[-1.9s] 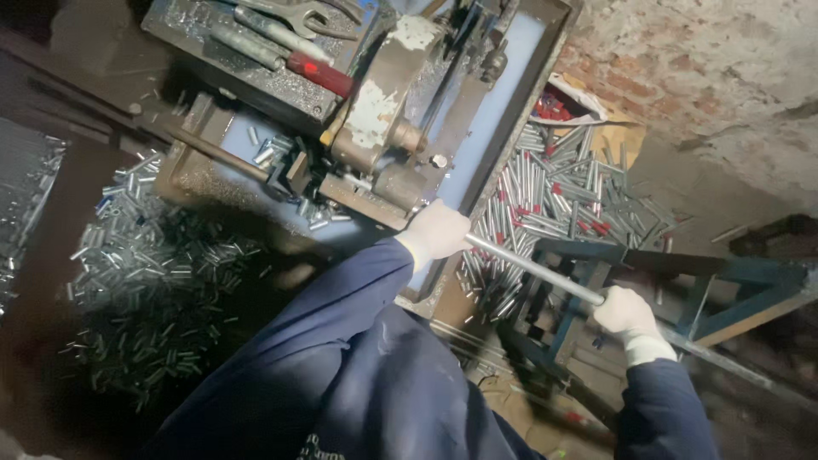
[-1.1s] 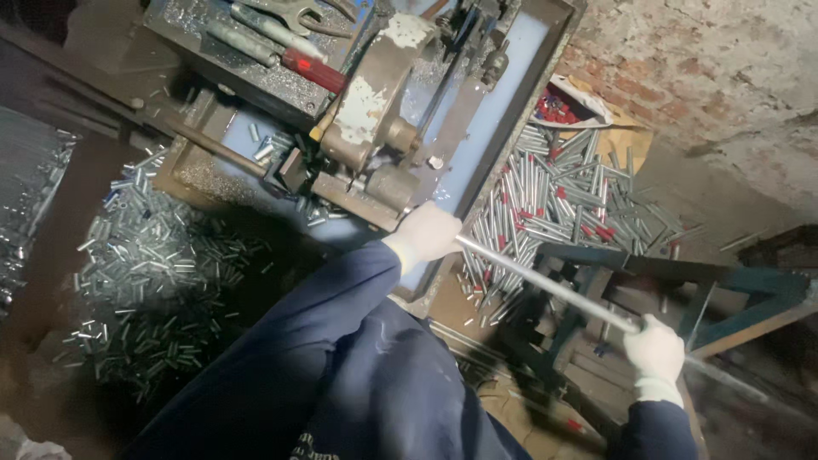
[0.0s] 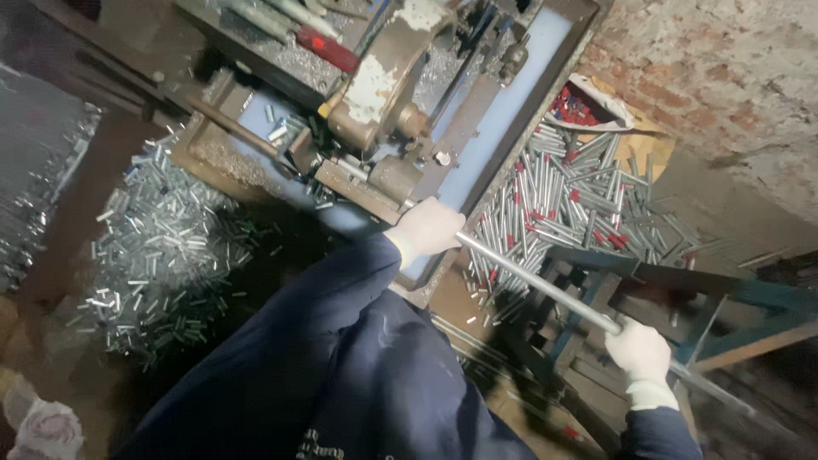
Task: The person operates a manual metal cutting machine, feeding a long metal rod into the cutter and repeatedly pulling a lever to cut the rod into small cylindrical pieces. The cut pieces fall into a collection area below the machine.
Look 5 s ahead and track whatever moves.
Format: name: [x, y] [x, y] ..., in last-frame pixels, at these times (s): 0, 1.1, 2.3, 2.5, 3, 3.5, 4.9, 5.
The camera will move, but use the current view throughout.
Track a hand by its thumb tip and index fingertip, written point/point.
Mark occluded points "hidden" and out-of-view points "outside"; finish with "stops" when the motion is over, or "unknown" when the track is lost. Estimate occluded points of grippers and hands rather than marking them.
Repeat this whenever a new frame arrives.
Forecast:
long metal rod: [557, 295] [559, 297] [564, 283] [552, 281] [561, 294] [552, 278] [554, 298] [551, 294]
right hand: [608, 325]/[614, 332] [605, 330]/[617, 336] [586, 309]/[606, 308] [570, 303]/[589, 304] [568, 310]/[578, 317] [571, 304]/[589, 307] [611, 332]/[625, 343] [619, 345]/[623, 337]

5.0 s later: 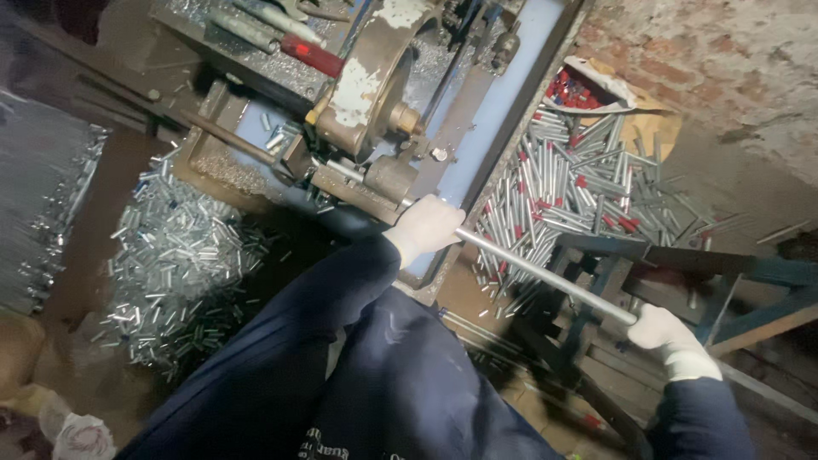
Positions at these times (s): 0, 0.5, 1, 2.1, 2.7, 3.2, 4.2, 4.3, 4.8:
long metal rod: [560, 284] [565, 287] [566, 287] [561, 284] [563, 285] [566, 285] [558, 267] [559, 268] [565, 286]
right hand: [634, 331]/[637, 322] [618, 327]/[621, 325] [615, 302]/[628, 314] [596, 306]/[607, 302] [595, 301]/[602, 305] [599, 306]/[608, 303] [613, 286]/[619, 304] [610, 285]/[618, 302] [589, 306]/[601, 310]

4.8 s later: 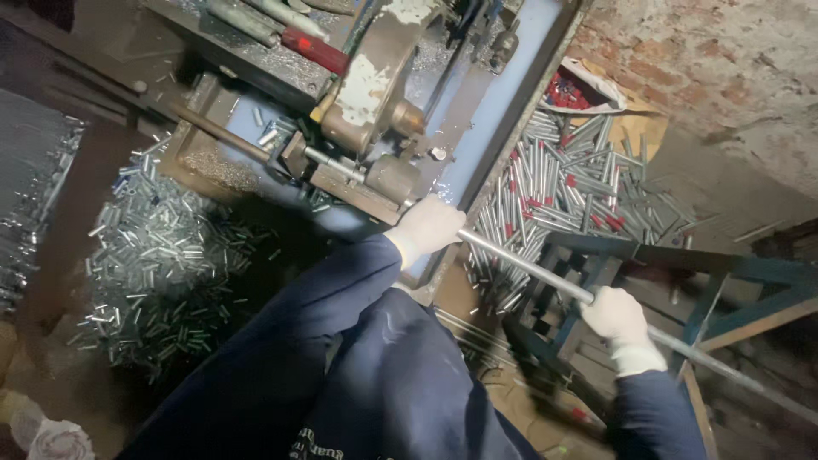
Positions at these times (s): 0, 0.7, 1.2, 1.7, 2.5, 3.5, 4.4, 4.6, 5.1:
long metal rod: [560, 284] [562, 267] [566, 272] [563, 281] [565, 281] [558, 266] [569, 274] [564, 272] [565, 264]
left hand: [456, 234]/[451, 230] [467, 221]/[458, 222] [464, 226]/[455, 219] [456, 231]/[451, 223] [463, 232]/[455, 226] [470, 229]/[454, 218] [471, 234]/[461, 220] [470, 233]/[462, 221] [475, 224]/[460, 214]
right hand: [582, 303]/[593, 307] [590, 292]/[594, 298] [607, 297]/[617, 287] [603, 312]/[615, 305] [601, 309]/[618, 311] [605, 298]/[616, 297] [597, 299]/[602, 301] [598, 297]/[601, 300] [600, 287]/[605, 284]

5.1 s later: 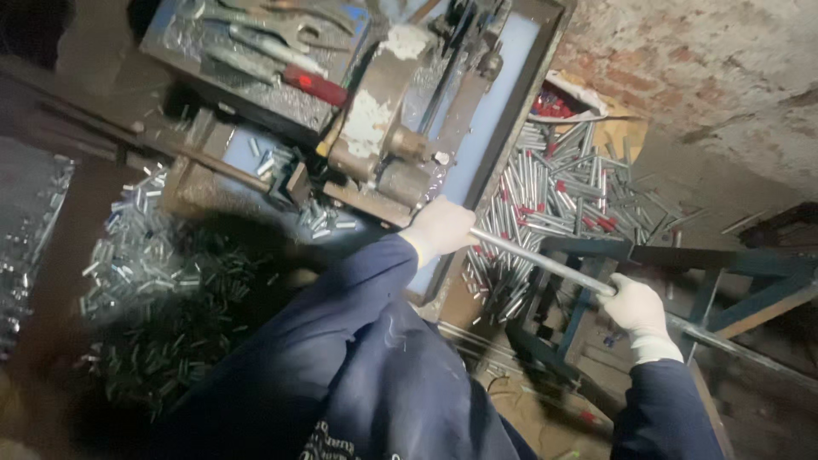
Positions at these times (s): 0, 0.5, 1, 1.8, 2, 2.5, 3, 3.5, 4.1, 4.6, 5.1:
long metal rod: [570, 275] [568, 289] [568, 288] [567, 285] [563, 283] [566, 279] [568, 292] [570, 284] [563, 274] [569, 287] [565, 290]
left hand: [480, 242]/[464, 233] [473, 255]/[457, 244] [472, 253]/[458, 241] [466, 247]/[461, 249] [472, 250]/[459, 244] [475, 246]/[459, 240] [468, 256]/[456, 247] [474, 252]/[463, 245] [480, 248]/[463, 242] [472, 249]/[454, 242] [468, 253]/[454, 244]
right hand: [605, 294]/[609, 290] [621, 320]/[636, 323] [613, 313]/[626, 318] [624, 319]/[634, 319] [622, 314]/[625, 307] [604, 302]/[622, 308] [595, 315]/[606, 314] [607, 308]/[608, 305] [608, 307]/[607, 297] [643, 324]/[645, 323] [621, 322]/[632, 325]

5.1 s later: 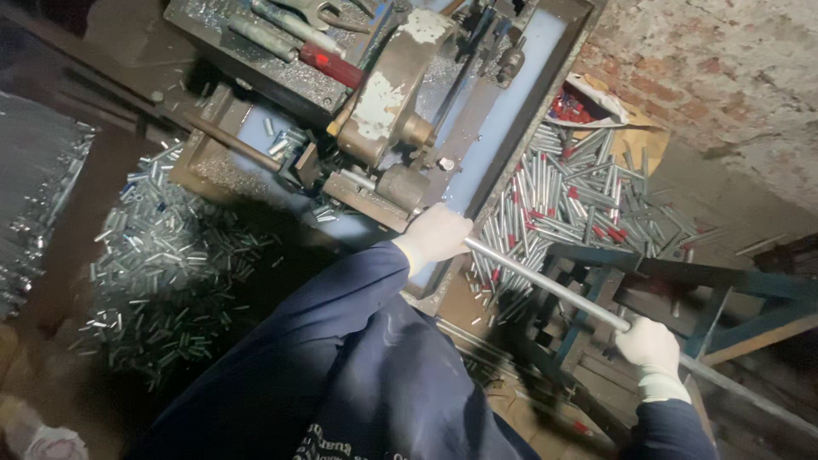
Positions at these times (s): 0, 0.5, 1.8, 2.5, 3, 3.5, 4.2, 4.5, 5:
right hand: [620, 331]/[631, 336] [624, 329]/[636, 333] [600, 312]/[612, 317] [605, 317]/[619, 315] [611, 308]/[615, 304] [620, 331]/[636, 335] [617, 326]/[623, 331] [609, 323]/[627, 330] [627, 330]/[638, 334]

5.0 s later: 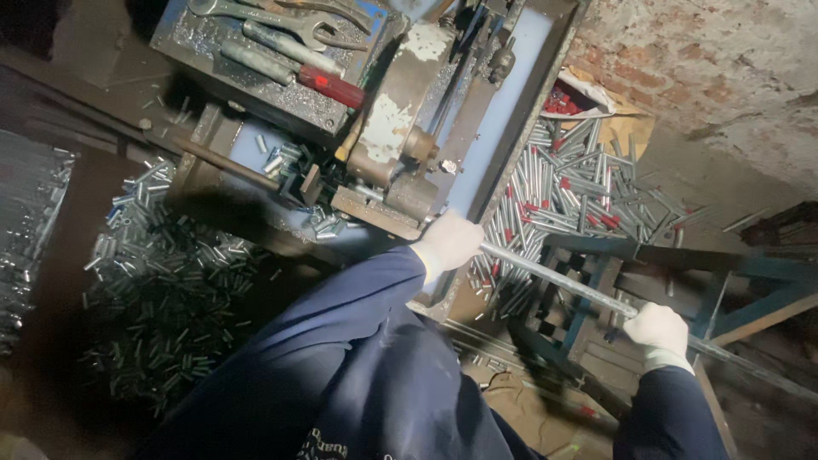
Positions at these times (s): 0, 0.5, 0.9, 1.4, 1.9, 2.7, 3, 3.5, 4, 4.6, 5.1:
right hand: [633, 320]/[643, 322] [634, 311]/[634, 300] [597, 309]/[619, 304] [607, 312]/[615, 310] [619, 314]/[621, 298] [634, 323]/[654, 323] [638, 305]/[644, 325] [633, 304]/[640, 323] [619, 313]/[630, 319] [623, 315]/[629, 316] [634, 322]/[645, 321]

